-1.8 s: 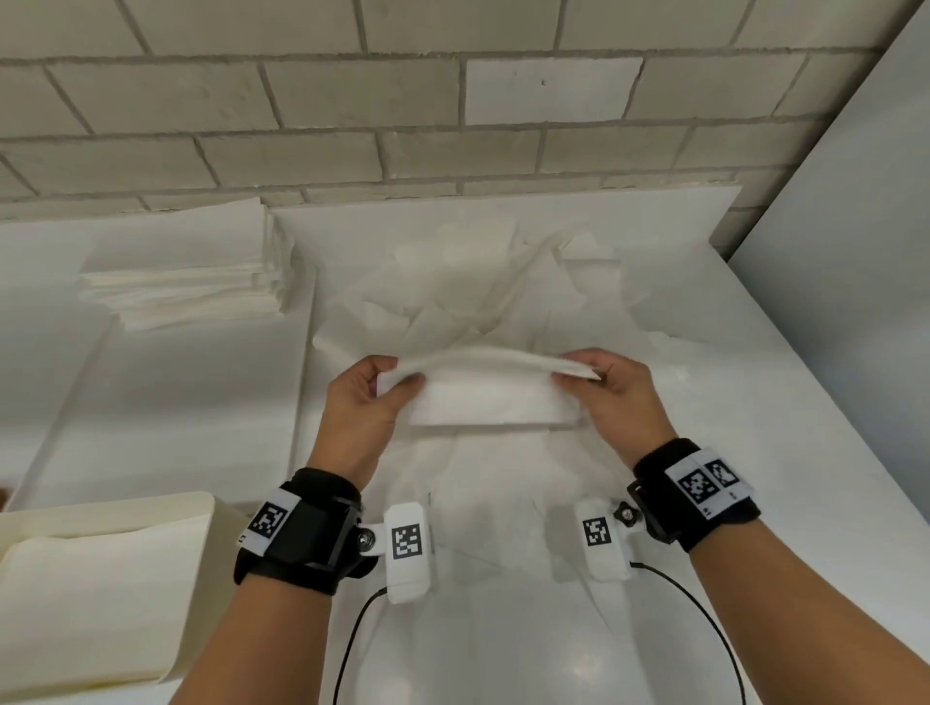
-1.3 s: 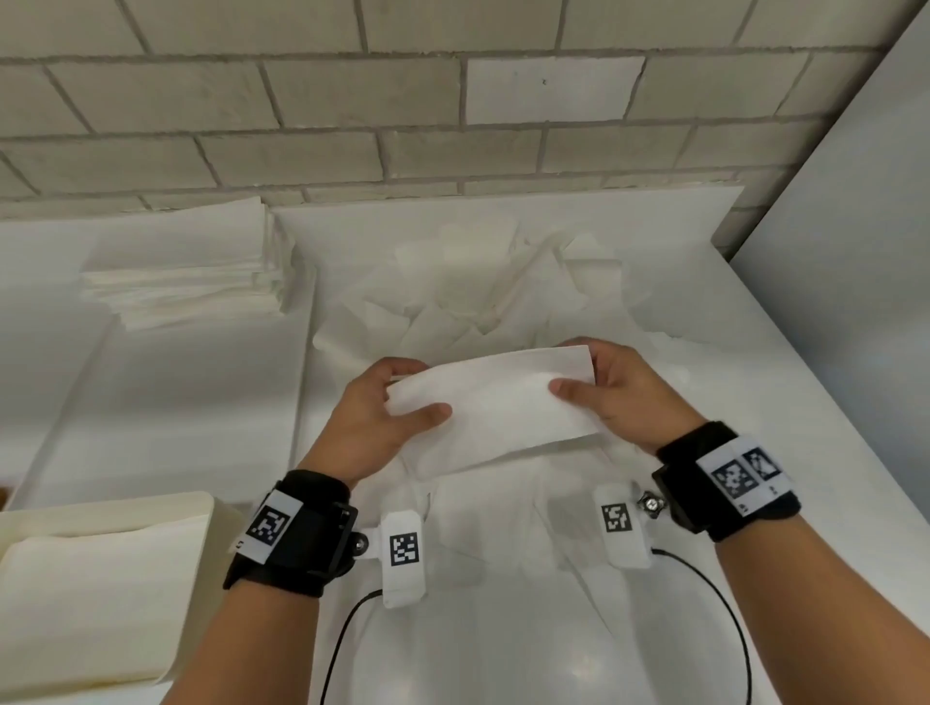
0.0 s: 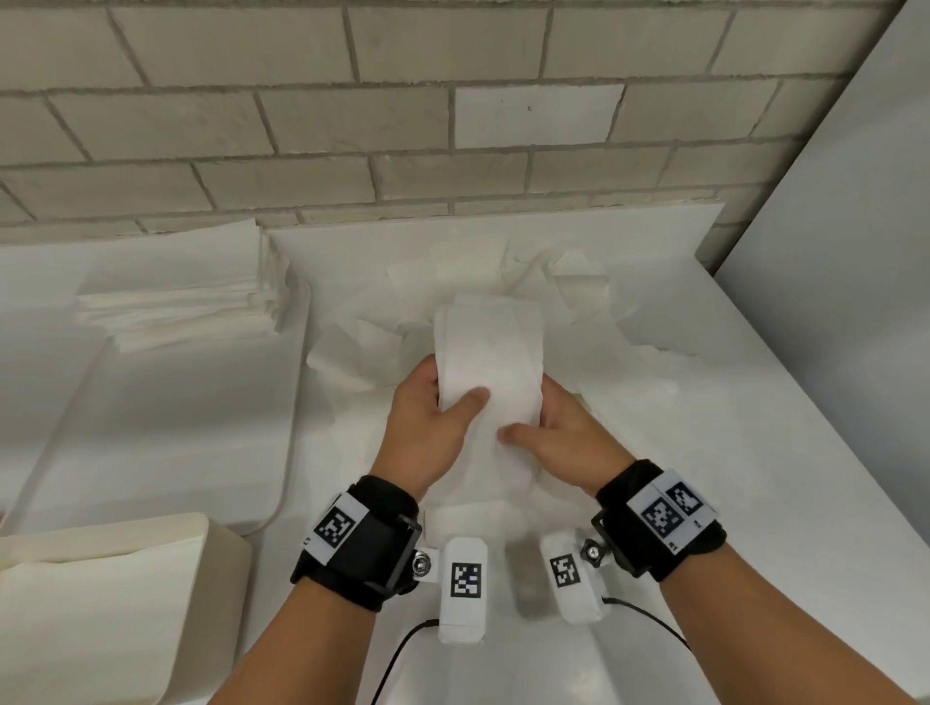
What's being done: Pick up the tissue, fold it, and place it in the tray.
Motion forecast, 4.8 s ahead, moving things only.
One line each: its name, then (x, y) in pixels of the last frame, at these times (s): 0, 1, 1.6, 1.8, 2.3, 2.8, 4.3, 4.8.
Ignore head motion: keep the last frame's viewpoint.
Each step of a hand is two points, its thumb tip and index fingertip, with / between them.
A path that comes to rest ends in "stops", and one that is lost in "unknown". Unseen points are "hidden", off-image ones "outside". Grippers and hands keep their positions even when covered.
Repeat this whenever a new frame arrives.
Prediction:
white tissue bunch: (490, 371) (461, 372) (494, 328) (490, 366) (468, 328) (494, 359) outside (93, 630)
left hand: (482, 388)/(472, 360) (455, 359)/(450, 337) (486, 367)/(483, 336) (495, 381)/(483, 350) (484, 350)/(470, 322) (439, 368)/(421, 329) outside (38, 468)/(52, 424)
right hand: (497, 425)/(499, 373) (525, 373)/(522, 391) (509, 366)/(493, 335) (493, 393)/(480, 359) (492, 410)/(484, 390) (557, 351)/(563, 348) (52, 642)/(97, 596) (130, 497)/(169, 527)

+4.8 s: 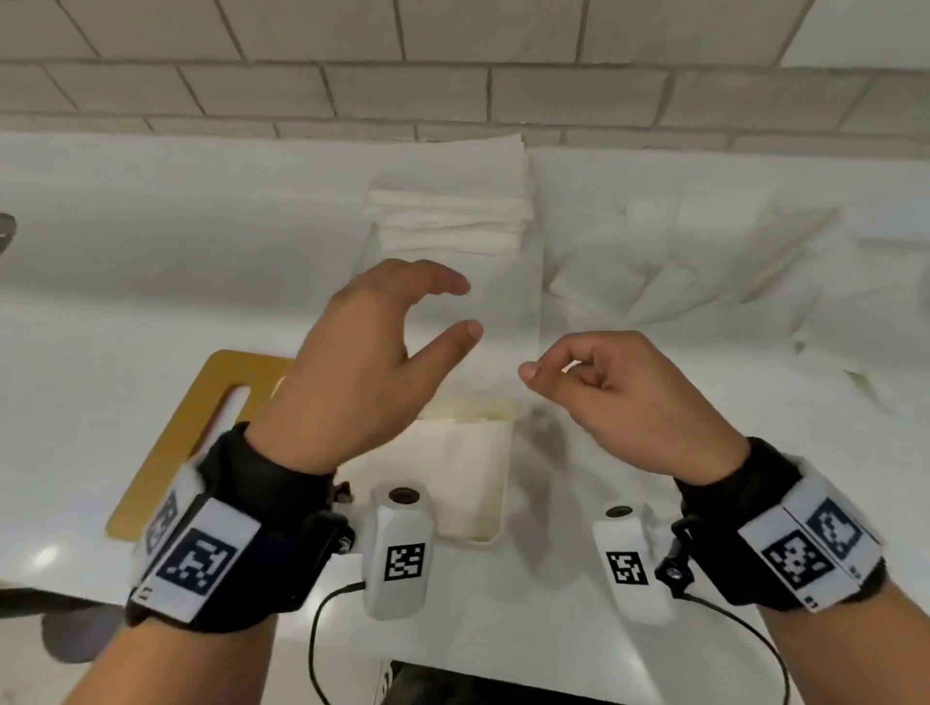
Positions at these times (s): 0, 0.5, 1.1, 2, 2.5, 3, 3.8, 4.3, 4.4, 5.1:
white tissue bunch: hidden hidden (714, 411) (696, 401) (719, 430) (662, 414) (736, 473) (755, 414) (757, 413) (696, 433)
left hand: (476, 319)/(470, 285) (781, 433)/(753, 390) (730, 373)/(684, 327) (700, 380)/(712, 380) (749, 400)/(744, 389) (686, 389)/(679, 377) (743, 428)/(746, 419) (734, 372)/(743, 381) (734, 373)/(725, 379) (713, 387)/(701, 383)
right hand: (522, 363)/(539, 398) (853, 456)/(872, 431) (851, 467)/(878, 439) outside (765, 381)/(767, 396) (857, 440)/(887, 449) outside (842, 391)/(870, 410) (849, 392)/(855, 388) outside

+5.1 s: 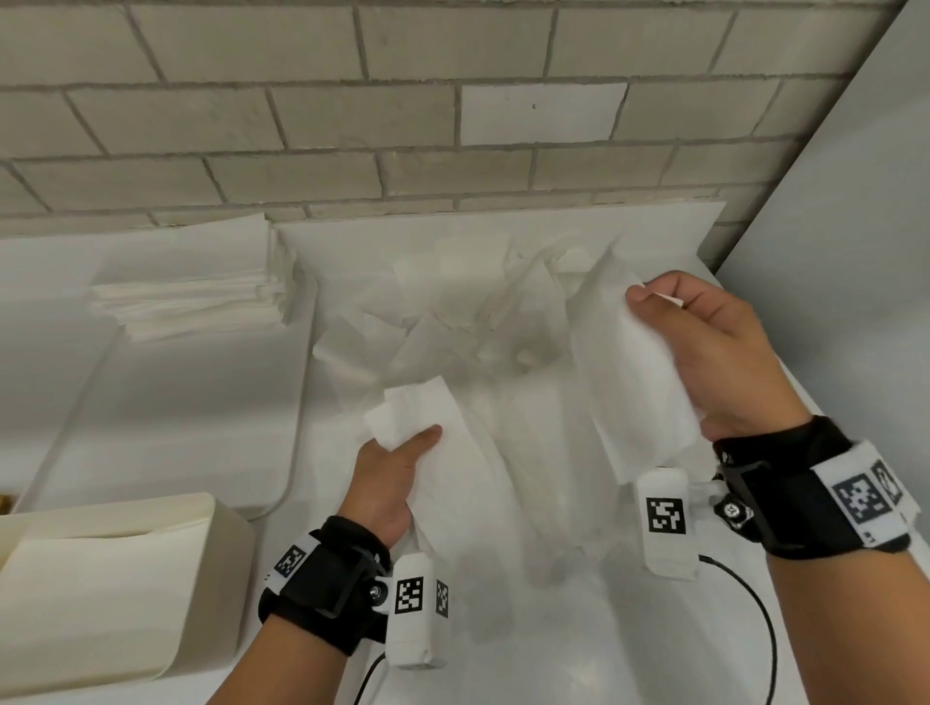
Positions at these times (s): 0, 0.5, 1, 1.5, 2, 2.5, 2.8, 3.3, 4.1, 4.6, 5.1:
white tissue bunch: (453, 472) (447, 461) (465, 468) (476, 465) (486, 468) (455, 458) (465, 460) (487, 450) (464, 368) (471, 369) (466, 360)
left hand: (440, 431)/(440, 427) (395, 410)/(435, 416) (447, 412)/(451, 401) (491, 439)/(478, 413) (486, 427)/(475, 414) (441, 435)/(440, 421) (443, 422)/(457, 403) (476, 422)/(476, 414) (477, 365)/(455, 329) (488, 390)/(459, 353) (450, 335)/(422, 312)
right hand: (629, 291)/(638, 311) (461, 444)/(480, 461) (475, 425)/(488, 417) (495, 374)/(486, 373) (548, 309)/(544, 311) (583, 327)/(575, 331) (509, 345)/(502, 349) (485, 351)/(489, 342) (492, 392)/(492, 345) (471, 427)/(466, 406) (494, 400)/(488, 388)

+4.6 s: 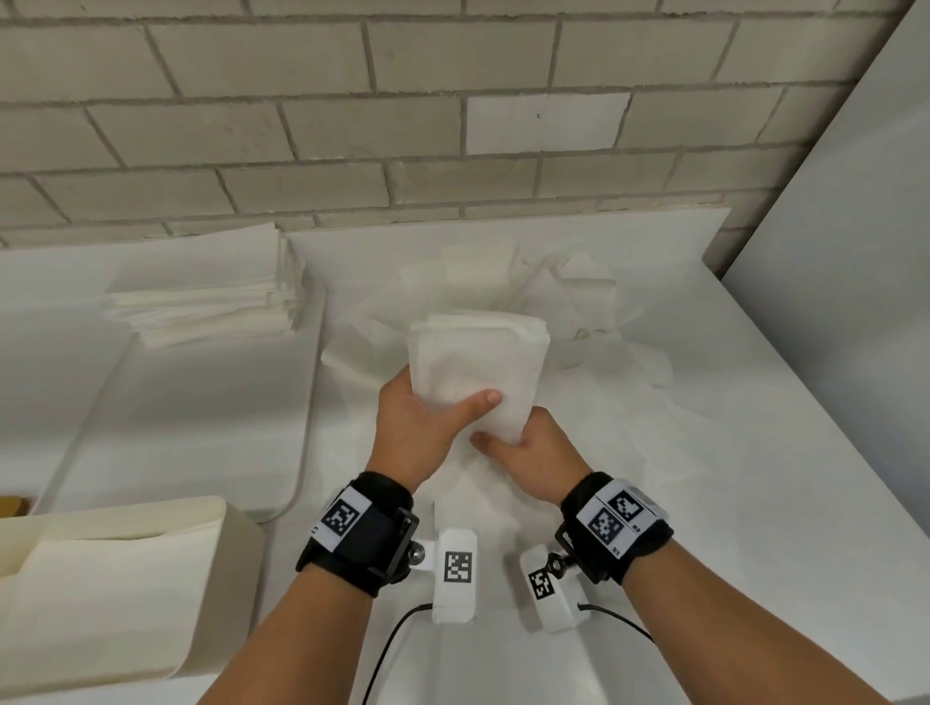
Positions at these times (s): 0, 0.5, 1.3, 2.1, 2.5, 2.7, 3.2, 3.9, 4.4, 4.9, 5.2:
white tissue bunch: (477, 375) (472, 366) (501, 392) (498, 377) (446, 380) (364, 421) (209, 557) (114, 603) stops
white tissue bunch: hidden hidden hidden hidden hidden hidden hidden hidden (578, 458) (556, 454) (472, 440)
left hand: (494, 395)/(465, 359) (457, 341)/(429, 319) (452, 409)/(422, 358) (441, 385)/(456, 361) (379, 385)/(378, 368) (230, 444)/(233, 427) outside (305, 430)/(316, 421) (547, 427)/(521, 417) (564, 428)/(565, 427) (467, 412)/(476, 409)
right hand: (477, 432)/(472, 411) (499, 405)/(494, 393) (556, 406)/(579, 368) (568, 388)/(559, 361) (522, 370)/(530, 362) (404, 426)/(416, 409) (113, 597)/(124, 571) (296, 472)/(306, 480) (611, 429)/(632, 407) (574, 444)/(565, 430) (623, 389)/(653, 372)

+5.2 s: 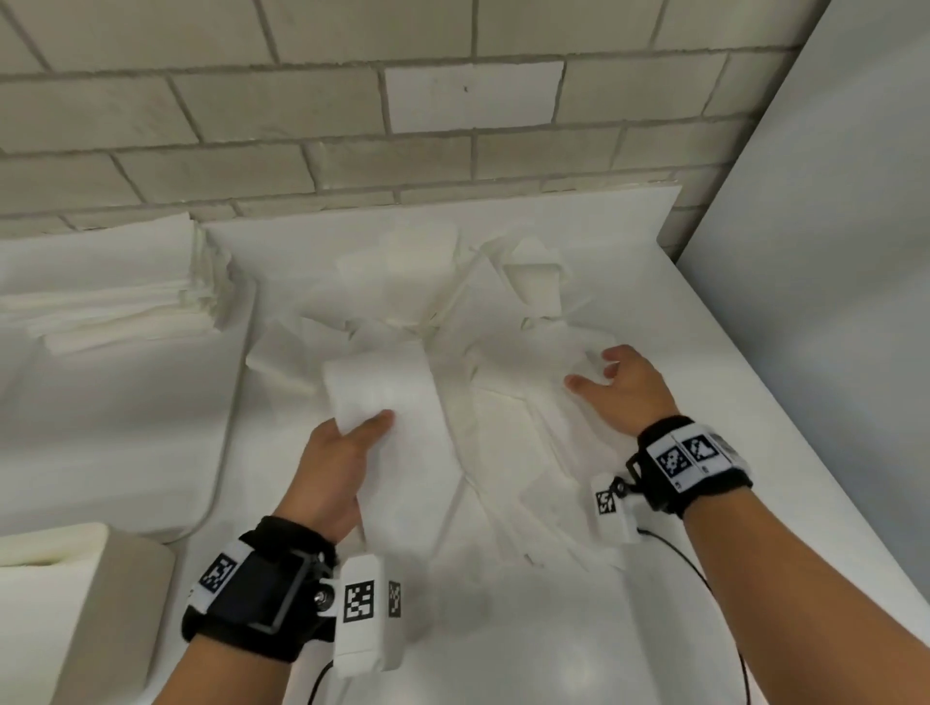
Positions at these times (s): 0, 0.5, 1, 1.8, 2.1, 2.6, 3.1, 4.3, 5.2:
white tissue bunch: (398, 443) (427, 436) (456, 424) (420, 446) (417, 452) (427, 456) (415, 457) (386, 350) (441, 390)
left hand: (389, 415)/(401, 411) (408, 405)/(425, 402) (441, 379)/(469, 385) (398, 419)/(411, 410) (393, 430)/(407, 420) (396, 437)/(409, 428) (363, 400)/(406, 409) (328, 337)/(304, 309) (385, 401)/(363, 377)
right hand: (563, 382)/(596, 361) (548, 350)/(538, 346) (463, 397)/(467, 388) (535, 398)/(557, 351) (543, 396)/(563, 376) (532, 367)/(544, 375) (429, 453)/(455, 465) (455, 385)/(454, 377) (491, 398)/(487, 375)

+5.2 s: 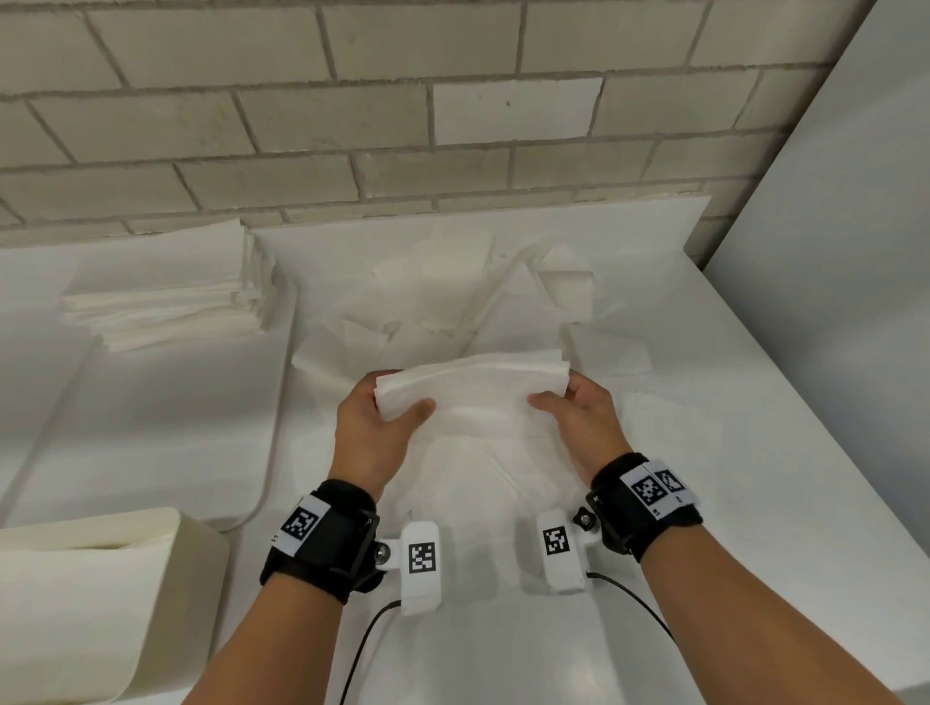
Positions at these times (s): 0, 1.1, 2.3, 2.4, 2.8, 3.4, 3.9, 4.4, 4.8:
white tissue bunch: (474, 392) (478, 407) (179, 566) (190, 583) (201, 588) (61, 611) stops
white tissue sheet: hidden hidden hidden hidden hidden hidden (416, 397) (405, 397) (389, 371)
white tissue sheet: hidden hidden hidden hidden hidden hidden (539, 430) (525, 421) (529, 414)
left hand: (431, 400)/(409, 376) (415, 415)/(435, 393) outside outside outside (231, 426)/(236, 414) (438, 434)/(381, 373) (389, 378)/(378, 396) (384, 366)/(377, 363)
right hand: (531, 398)/(527, 376) (528, 406)/(527, 397) (65, 601)/(75, 559) (59, 609)/(78, 565) (58, 675)/(127, 628) (300, 445)/(296, 449) (578, 392)/(585, 388) (543, 398)/(569, 378) (546, 396)/(564, 406)

